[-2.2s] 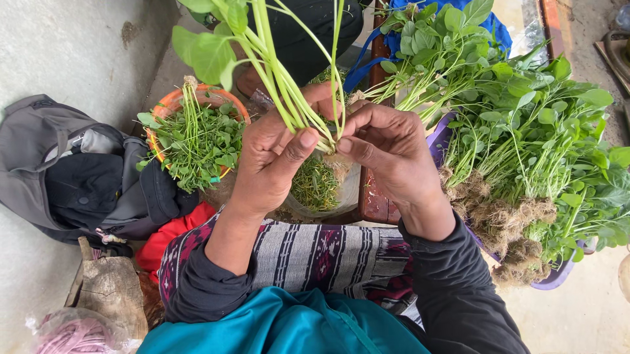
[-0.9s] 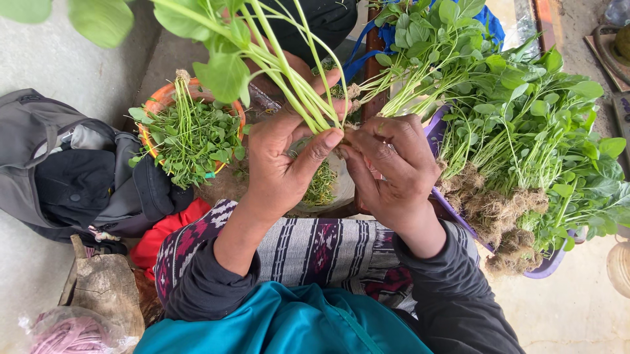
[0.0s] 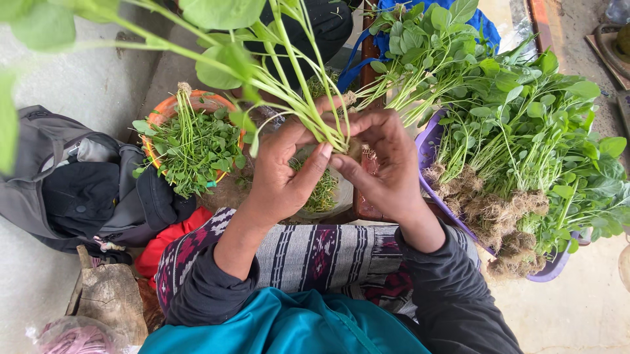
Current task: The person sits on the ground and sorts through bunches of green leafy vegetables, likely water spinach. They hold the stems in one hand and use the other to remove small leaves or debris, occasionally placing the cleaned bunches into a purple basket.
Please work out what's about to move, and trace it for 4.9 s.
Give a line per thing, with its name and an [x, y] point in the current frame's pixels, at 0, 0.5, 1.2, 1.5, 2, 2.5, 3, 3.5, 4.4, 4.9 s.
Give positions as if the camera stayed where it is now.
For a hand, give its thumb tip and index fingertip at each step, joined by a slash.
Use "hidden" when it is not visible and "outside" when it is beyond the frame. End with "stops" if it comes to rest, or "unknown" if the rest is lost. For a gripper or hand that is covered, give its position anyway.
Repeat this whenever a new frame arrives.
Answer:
bunch of leafy greens with roots: [266, 74] [247, 88] [293, 117] [308, 115] [340, 125] [363, 125] [347, 113] [335, 122] [340, 107] [350, 109]
left hand: [329, 145]/[336, 103] [307, 129]/[311, 83] [319, 156]/[346, 140] [325, 162]/[346, 148] [339, 168]/[350, 153] [333, 158]/[339, 127] [333, 156]/[330, 129] [334, 152]/[323, 127] [338, 159]/[332, 134] [333, 148]/[324, 126]
right hand: [338, 156]/[354, 130] [327, 171]/[336, 150] [380, 139]/[371, 132] [396, 133]/[397, 110] [380, 166]/[403, 128] [421, 126]/[431, 111] [427, 121]/[428, 115] [419, 180]/[440, 162] [374, 130]/[373, 110] [402, 127]/[407, 122]

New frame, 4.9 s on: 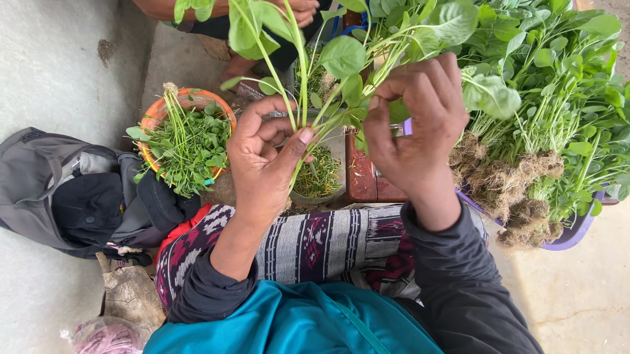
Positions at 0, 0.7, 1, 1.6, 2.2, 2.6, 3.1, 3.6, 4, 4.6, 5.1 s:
bunch of leafy greens with roots: [320, 88] [324, 86] [310, 88] [299, 88] [229, 89] [248, 87] [232, 87] [233, 87] [228, 89] [227, 92] [234, 98]
left hand: [309, 134]/[296, 111] [321, 144]/[308, 119] [301, 134]/[293, 119] [301, 137]/[297, 119] [238, 116]/[223, 102] [255, 123]/[227, 102] [255, 123]/[224, 94] [269, 130]/[234, 91] [249, 126]/[230, 90] [258, 127]/[242, 100] [269, 134]/[250, 98]
right hand: [381, 101]/[383, 94] [323, 129]/[322, 111] [332, 127]/[322, 116] [332, 116]/[333, 108] [303, 149]/[301, 109] [303, 139]/[301, 118] [308, 127]/[318, 111] [300, 137]/[297, 115] [309, 123]/[307, 114] [296, 138]/[304, 117] [296, 141]/[300, 122]

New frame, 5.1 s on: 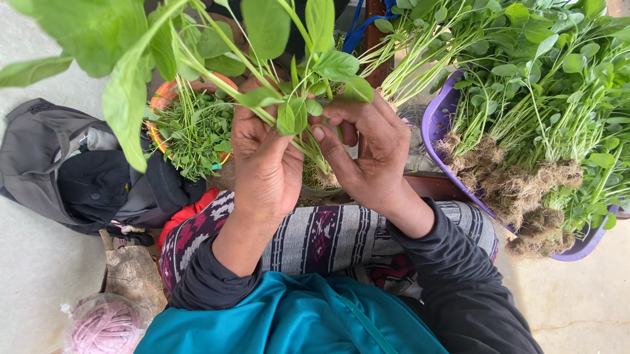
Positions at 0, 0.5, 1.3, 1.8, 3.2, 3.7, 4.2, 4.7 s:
bunch of leafy greens with roots: [256, 79] [259, 85] [246, 88] [256, 89] [224, 87] [230, 77] [247, 75] [249, 68]
left hand: [290, 120]/[272, 80] [304, 126]/[294, 90] [301, 119]/[272, 85] [306, 119]/[282, 82] [280, 109]/[236, 68] [306, 120]/[252, 53] [322, 142]/[280, 62] [294, 129]/[272, 71]
right hand: [317, 130]/[324, 110] [320, 132]/[328, 121] [323, 123]/[328, 122] [327, 116]/[332, 114] [326, 129]/[328, 117] [326, 140]/[319, 126] [330, 145]/[323, 129] [404, 82]/[401, 79]

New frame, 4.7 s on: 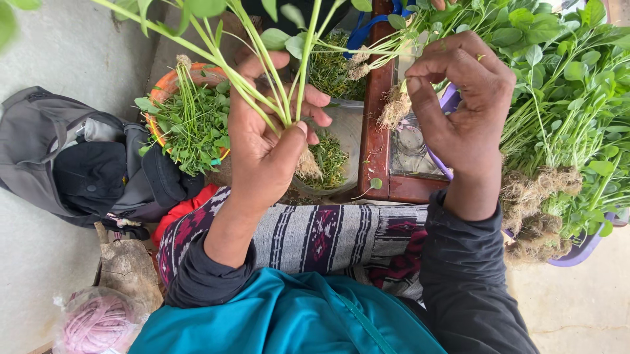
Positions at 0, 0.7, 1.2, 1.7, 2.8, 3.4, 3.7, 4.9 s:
bunch of leafy greens with roots: [258, 59] [207, 49] [174, 32] [87, 21] [190, 72] [219, 61] [214, 56] [230, 77]
left hand: [300, 124]/[281, 63] [261, 85]/[246, 63] [243, 83]/[226, 55] [179, 87]/[179, 36] [289, 100]/[274, 67] [309, 103]/[301, 69] [304, 105]/[299, 77] [296, 120]/[295, 94]
right hand: [414, 78]/[412, 75] [502, 45]/[496, 51] [269, 51]/[263, 46] [236, 61]/[228, 45] [317, 144]/[312, 128] [328, 160]/[312, 148] [334, 173]/[315, 154] [335, 162]/[329, 149]

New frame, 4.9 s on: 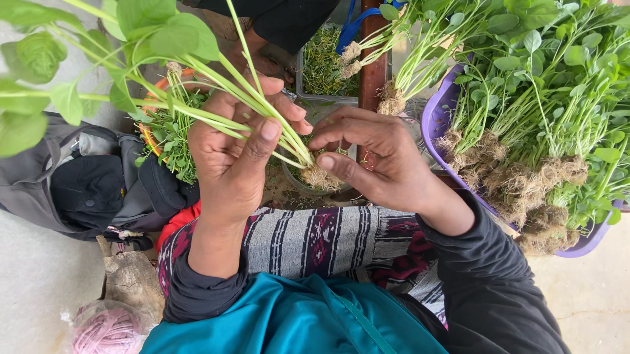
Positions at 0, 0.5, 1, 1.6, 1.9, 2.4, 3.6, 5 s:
bunch of leafy greens with roots: [207, 84] [212, 83] [206, 80] [211, 79] [214, 90] [232, 83] [235, 85] [240, 107]
left hand: [276, 123]/[274, 96] [287, 127]/[285, 101] [266, 112]/[277, 89] [285, 104]/[274, 79] [281, 95]/[280, 85] [295, 97]/[302, 82] [290, 112]/[286, 74] [295, 136]/[276, 93]
right hand: [321, 162]/[314, 149] [336, 127]/[338, 134] [307, 160]/[288, 151] [298, 150]/[302, 139] [301, 140]/[311, 135] [302, 136]/[319, 145] [302, 136]/[310, 142] [347, 134]/[341, 118]

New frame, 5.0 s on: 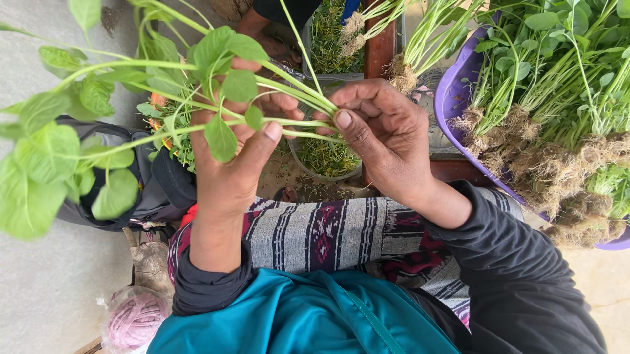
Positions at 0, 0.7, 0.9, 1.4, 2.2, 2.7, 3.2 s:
bunch of leafy greens with roots: [217, 93] [224, 91] [223, 91] [222, 95] [231, 97] [219, 94] [207, 92]
left hand: [280, 122]/[257, 74] [273, 125]/[262, 84] [271, 128]/[258, 86] [267, 121]/[241, 75] [292, 126]/[272, 95] [284, 125]/[259, 94] [296, 120]/[263, 84]
right hand: [342, 117]/[335, 99] [341, 124]/[333, 112] [336, 134]/[327, 120] [341, 134]/[324, 126] [331, 131]/[327, 118] [329, 144]/[326, 133] [325, 143]/[318, 128]

